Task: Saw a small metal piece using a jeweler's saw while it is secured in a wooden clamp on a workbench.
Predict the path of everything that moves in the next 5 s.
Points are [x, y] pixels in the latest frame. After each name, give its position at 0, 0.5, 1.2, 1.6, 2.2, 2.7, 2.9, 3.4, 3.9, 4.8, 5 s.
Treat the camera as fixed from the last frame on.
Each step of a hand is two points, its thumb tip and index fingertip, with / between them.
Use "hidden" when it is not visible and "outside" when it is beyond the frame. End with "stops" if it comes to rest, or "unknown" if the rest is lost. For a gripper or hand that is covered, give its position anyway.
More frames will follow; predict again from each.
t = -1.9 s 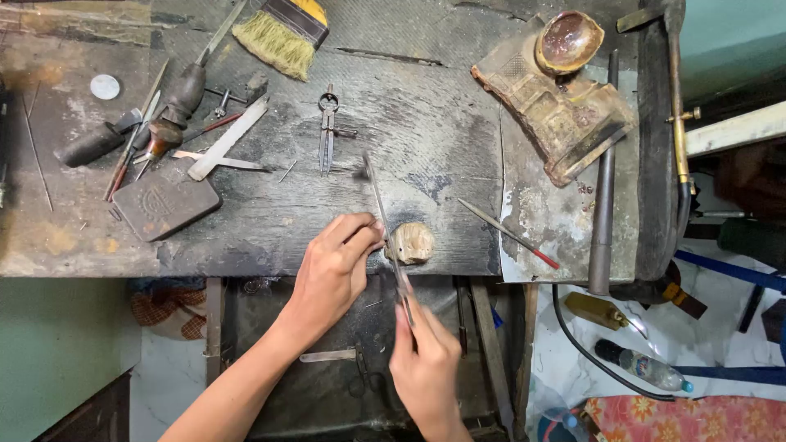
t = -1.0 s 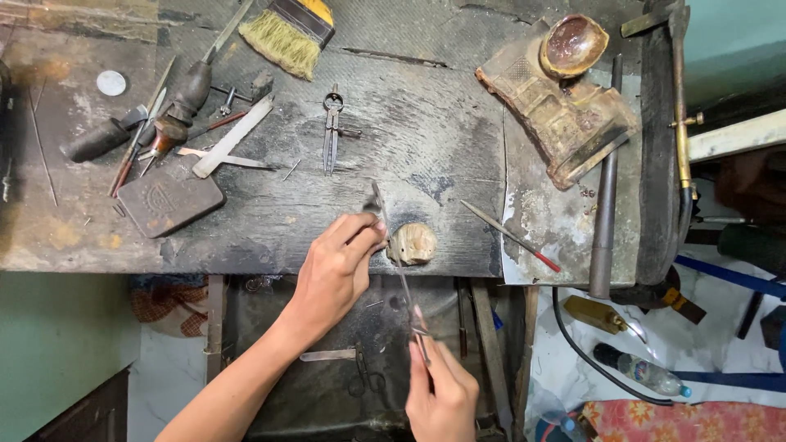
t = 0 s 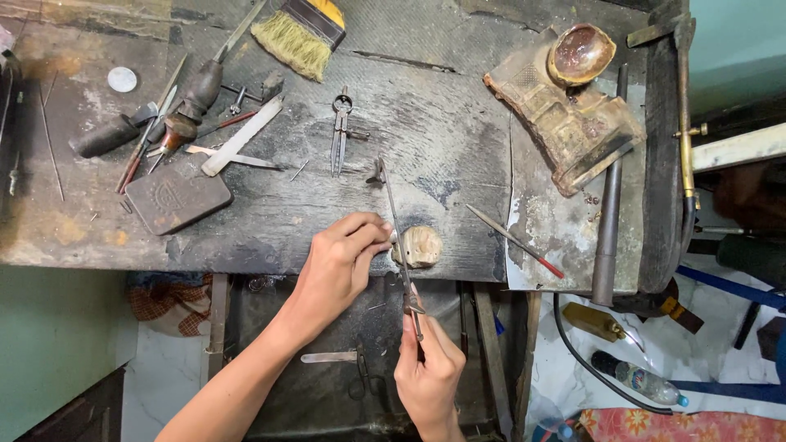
jeweler's saw: [404, 262] [410, 280] [409, 281] [405, 267] [410, 288] [401, 248] [411, 287] [402, 253] [423, 267] [408, 273] [401, 249]
right hand: [407, 322]/[412, 295] [414, 344]/[413, 325] [415, 347]/[411, 334] [408, 330]/[405, 317] [418, 356]/[415, 343] [405, 310]/[406, 290] [417, 352]/[415, 325] [405, 309]/[404, 290] [425, 335]/[424, 312] [413, 341]/[411, 323] [406, 312]/[406, 291]

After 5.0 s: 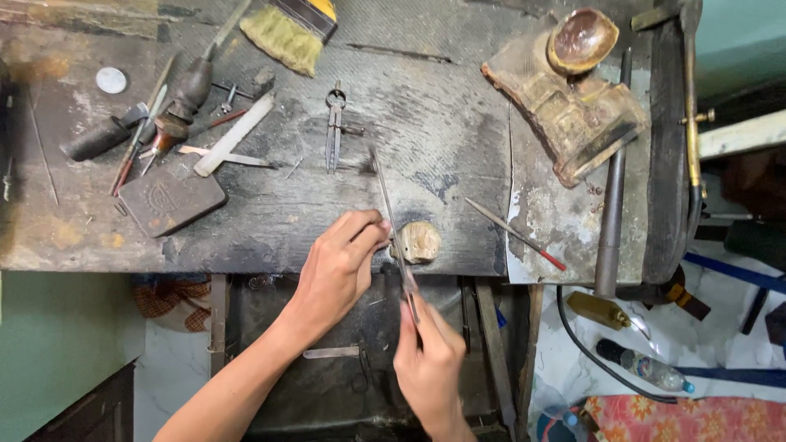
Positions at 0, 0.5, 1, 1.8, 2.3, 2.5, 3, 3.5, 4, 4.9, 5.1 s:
jeweler's saw: [398, 247] [402, 264] [404, 267] [402, 263] [422, 266] [408, 264] [403, 261] [409, 287] [399, 249] [407, 284] [400, 235]
right hand: [404, 310]/[404, 289] [407, 329]/[410, 298] [412, 336]/[411, 315] [406, 330]/[408, 308] [426, 339]/[424, 316] [417, 332]/[416, 310] [414, 327]/[417, 299] [424, 355]/[426, 330] [410, 311]/[410, 285] [420, 353]/[420, 323] [408, 303]/[406, 277]

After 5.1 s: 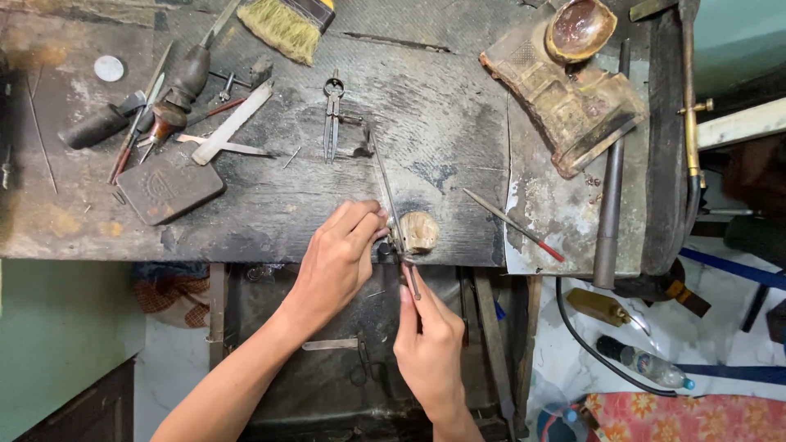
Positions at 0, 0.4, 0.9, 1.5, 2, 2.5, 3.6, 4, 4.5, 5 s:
jeweler's saw: [397, 225] [398, 239] [409, 270] [400, 262] [405, 257] [398, 245] [399, 251] [404, 269] [404, 258] [402, 248]
right hand: [405, 293]/[403, 267] [404, 306]/[404, 282] [419, 341]/[417, 316] [409, 325]/[411, 292] [411, 320]/[412, 294] [406, 309]/[408, 280] [408, 316]/[407, 289] [412, 336]/[410, 317] [411, 320]/[414, 289] [410, 317]/[409, 292]

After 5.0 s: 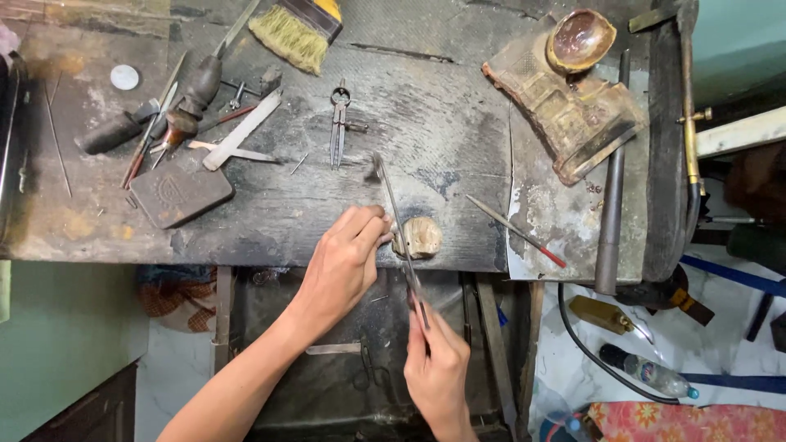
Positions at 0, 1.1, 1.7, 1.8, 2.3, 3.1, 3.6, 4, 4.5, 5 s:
jeweler's saw: [405, 252] [450, 258] [453, 257] [453, 257] [457, 258] [470, 260] [471, 259] [474, 265] [432, 269] [435, 270]
small silver metal ring: [391, 225] [392, 227] [392, 228] [389, 228] [378, 226] [372, 231] [370, 225] stops
white wax candle stick: [243, 129] [243, 129] [243, 129] [243, 129] [243, 129] [243, 129] [243, 129] [251, 123] [380, 278] [297, 154]
left hand: [378, 229]/[380, 238] [387, 235]/[389, 207] [388, 235]/[387, 210] [386, 236]/[386, 207] [381, 234]/[376, 219] [380, 234]/[377, 222] [369, 246]/[340, 258] [253, 157]/[233, 127] [357, 298]/[376, 269] [287, 183]/[284, 161]
right hand: [413, 320]/[411, 295] [443, 328]/[451, 299] [442, 325]/[448, 291] [443, 323]/[450, 291] [442, 326]/[453, 292] [443, 326]/[466, 287] [444, 330]/[474, 293] [442, 342]/[475, 306] [412, 359]/[428, 323] [418, 358]/[441, 331]

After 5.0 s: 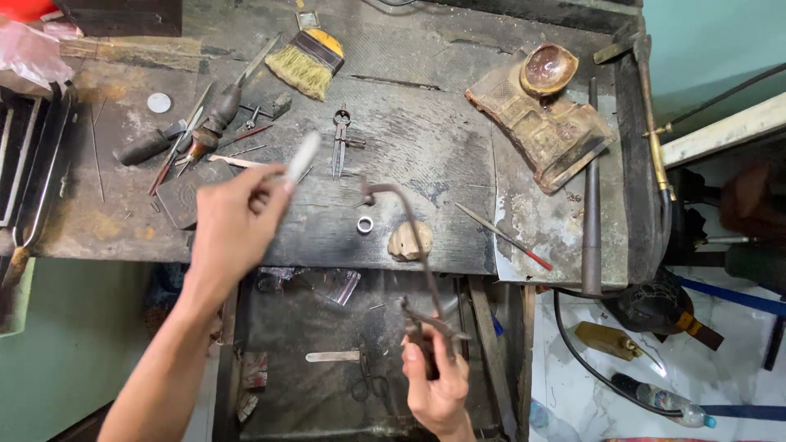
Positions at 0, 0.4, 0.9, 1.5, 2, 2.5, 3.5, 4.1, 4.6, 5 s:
jeweler's saw: [425, 270] [454, 263] [412, 269] [403, 248] [400, 246] [393, 249] [402, 281] [389, 243] [395, 271] [400, 281]
small silver metal ring: [365, 225] [374, 227] [385, 230] stops
white wax candle stick: [300, 162] [268, 132] stops
left hand: [290, 189]/[289, 171] [373, 235]/[380, 226] [389, 245]/[385, 239] [381, 236]/[384, 226] [378, 235]/[381, 226] [375, 235]/[380, 236] stops
right hand: [410, 355]/[431, 326] [426, 342]/[457, 305] [410, 335]/[417, 310] [405, 310]/[405, 290] [404, 308]/[402, 288] [399, 306]/[404, 287] [412, 345]/[415, 324] [397, 300]/[398, 278] [406, 334]/[411, 304] [409, 346]/[409, 330]

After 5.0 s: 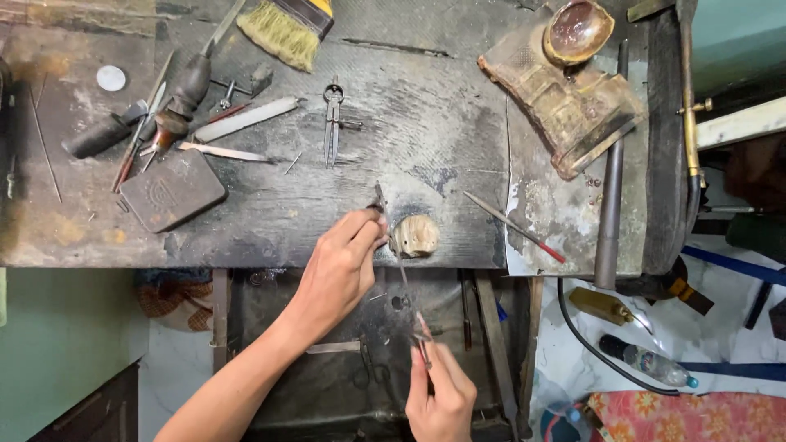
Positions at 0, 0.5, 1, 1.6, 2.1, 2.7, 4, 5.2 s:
jeweler's saw: [404, 281] [397, 253] [397, 253] [398, 251] [394, 254] [397, 252] [437, 256] [397, 248]
left hand: [376, 233]/[380, 234] [379, 233]/[377, 240] [376, 232]/[376, 242] [376, 232]/[376, 239] [377, 232]/[374, 244] [377, 233]/[377, 240] [392, 243]/[389, 223] [381, 235]/[381, 237]
right hand: [415, 353]/[415, 334] [402, 313]/[404, 289] [403, 320]/[403, 293] [403, 312]/[405, 286] [399, 319]/[406, 286] [402, 314]/[403, 289] [436, 331]/[441, 305] [407, 313]/[409, 291]

